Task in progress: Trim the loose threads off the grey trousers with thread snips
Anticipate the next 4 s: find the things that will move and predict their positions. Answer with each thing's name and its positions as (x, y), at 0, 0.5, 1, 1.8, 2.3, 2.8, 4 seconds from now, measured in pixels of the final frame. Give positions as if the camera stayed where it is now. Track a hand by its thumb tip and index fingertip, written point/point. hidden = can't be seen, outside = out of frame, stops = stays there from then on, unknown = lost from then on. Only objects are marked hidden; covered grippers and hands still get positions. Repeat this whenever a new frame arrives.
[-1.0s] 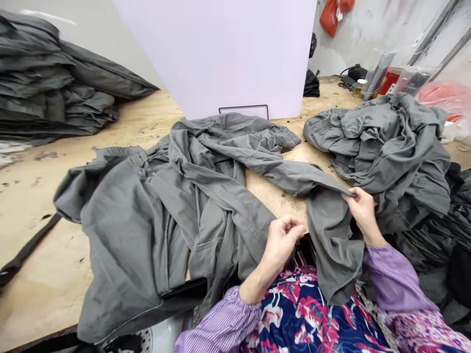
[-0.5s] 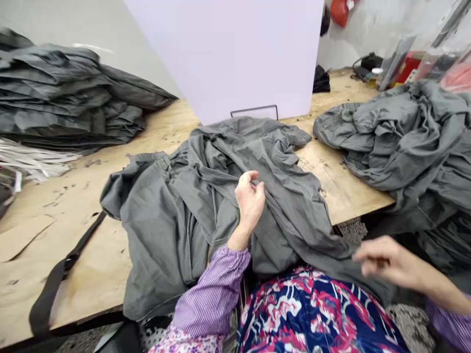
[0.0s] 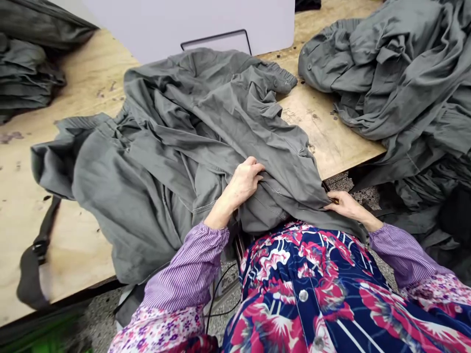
grey trousers: (258, 137) (255, 140) (244, 136) (238, 137) (238, 140) (235, 138) (236, 135)
thread snips: (333, 201) (328, 201) (291, 198) (288, 193) (276, 200) (286, 187) (281, 190)
left hand: (260, 175)/(266, 172) (279, 192)/(279, 200) (265, 209)/(271, 210) (271, 206)/(263, 202) (273, 206)/(261, 199) (272, 203)/(257, 199) (270, 203)/(254, 197)
right hand: (324, 207)/(327, 206) (316, 201)/(316, 202) (289, 203)/(291, 194) (276, 200)/(277, 194) (277, 199)/(280, 203) (279, 196)/(280, 186) (285, 194)/(282, 189)

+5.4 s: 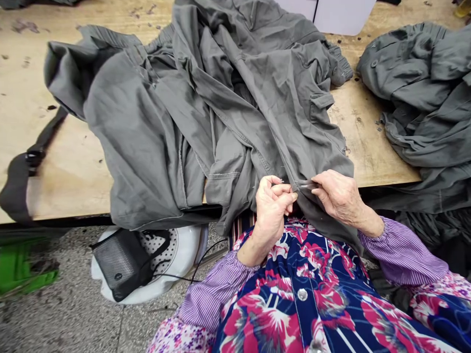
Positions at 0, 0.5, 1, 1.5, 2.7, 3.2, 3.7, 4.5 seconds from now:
grey trousers: (286, 106) (285, 109) (286, 115) (283, 124) (276, 121) (285, 113) stops
thread snips: (309, 184) (306, 188) (371, 145) (342, 118) (337, 142) (329, 166) (307, 191) (310, 180)
left hand: (296, 194)/(279, 183) (297, 193)/(280, 183) (315, 203)/(327, 192) (322, 213)/(317, 215) (258, 219)/(269, 226) (294, 172)/(292, 179) (300, 168)/(292, 168) (294, 169)/(279, 166)
right hand: (312, 190)/(312, 189) (309, 195)/(309, 193) (364, 142)/(360, 141) (333, 125)/(337, 132) (323, 142)/(323, 152) (316, 166)/(315, 172) (300, 180)/(299, 181) (308, 186)/(307, 177)

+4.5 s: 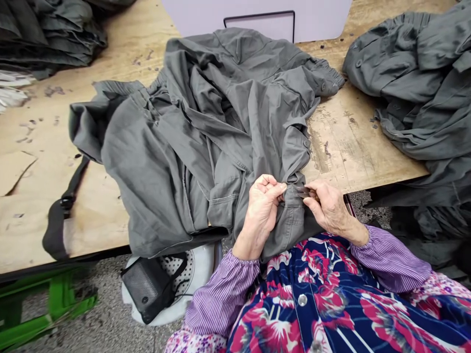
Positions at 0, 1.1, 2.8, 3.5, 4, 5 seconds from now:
grey trousers: (271, 132) (271, 144) (267, 132) (259, 131) (266, 131) (271, 138)
thread snips: (308, 193) (319, 179) hidden (308, 105) (313, 111) (301, 157)
left hand: (289, 186)/(275, 183) (303, 210)/(296, 202) (278, 175)/(286, 156) (261, 171)/(267, 170) (292, 166)/(297, 165) (301, 169)/(294, 166)
right hand: (305, 199)/(304, 190) (307, 184)/(308, 182) unknown

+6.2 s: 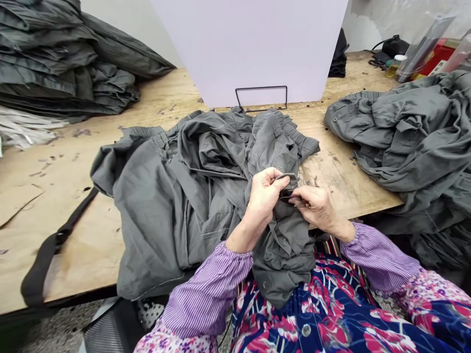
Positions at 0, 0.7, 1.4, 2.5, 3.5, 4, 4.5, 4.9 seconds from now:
thread snips: (302, 203) (306, 207) (311, 197) (300, 199) (303, 204) (301, 205) (302, 198) (306, 195)
left hand: (291, 178)/(285, 183) (299, 187)/(288, 181) (290, 186)/(279, 185) stops
right hand: (293, 203)/(291, 204) (301, 200)/(301, 205) (309, 203)/(307, 196) (300, 204)/(299, 200) (308, 208)/(304, 204) (304, 209)/(303, 206) (306, 203)/(305, 201) (308, 203)/(307, 201)

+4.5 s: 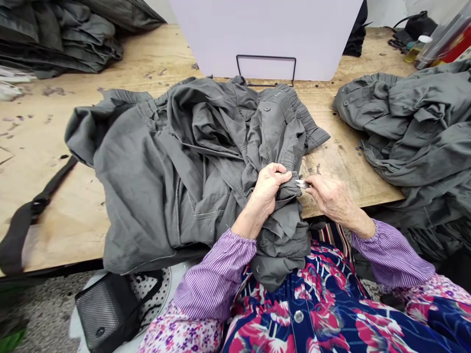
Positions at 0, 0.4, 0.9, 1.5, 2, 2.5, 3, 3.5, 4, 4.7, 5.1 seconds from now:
grey trousers: (277, 154) (276, 153) (272, 172) (280, 172) (284, 175) (282, 177) (285, 181) (285, 176) (285, 165) stops
thread snips: (303, 184) (309, 181) (282, 194) (331, 176) (316, 179) (315, 179) (320, 189) (355, 181) (342, 156) (356, 160) (323, 158)
left hand: (295, 175)/(285, 173) (293, 173)/(284, 170) (290, 153)/(289, 151) (298, 178)/(295, 171) (301, 174)/(292, 166) (298, 169)/(288, 165) (303, 165)/(293, 171) (281, 197)/(268, 195) (289, 185)/(280, 182) (284, 189)/(288, 188) (283, 203)/(289, 191)
right hand: (307, 190)/(306, 188) (310, 190)/(309, 188) (273, 194)/(280, 198) (306, 190)/(317, 183) (303, 188)/(305, 187) (303, 191)/(301, 185) (305, 198)/(296, 190) (325, 184)/(326, 166) (325, 159)/(322, 165) (324, 156)/(348, 174) (304, 155)/(317, 166)

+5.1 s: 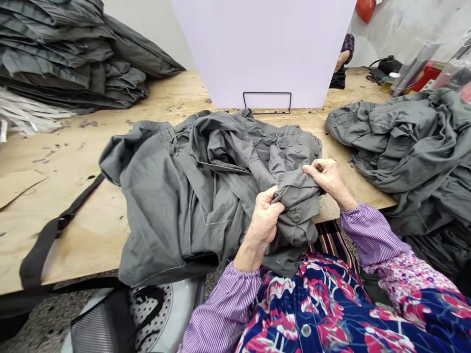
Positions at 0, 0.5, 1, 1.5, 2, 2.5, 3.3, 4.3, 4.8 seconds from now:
grey trousers: (286, 176) (283, 179) (284, 180) (288, 181) (290, 179) (292, 179) (291, 184) (295, 185) (290, 182)
thread snips: (319, 168) (324, 186) (312, 188) (319, 194) (330, 201) (310, 199) (304, 253) (323, 214) (318, 203)
left hand: (287, 205)/(291, 194) (279, 200)/(282, 195) (281, 204)/(280, 202) (293, 202)/(297, 213) (289, 202)/(297, 210) (298, 203)/(303, 213) (283, 195)/(271, 191) (296, 197)/(292, 198) (287, 198)/(290, 197)
right hand: (302, 166)/(314, 176) (306, 182)/(298, 179) (297, 189)/(303, 196) (301, 199)/(307, 204) (319, 208)/(322, 210) (314, 205)/(316, 205) (308, 240)/(308, 247) (311, 228)/(322, 217) (306, 211)/(306, 206)

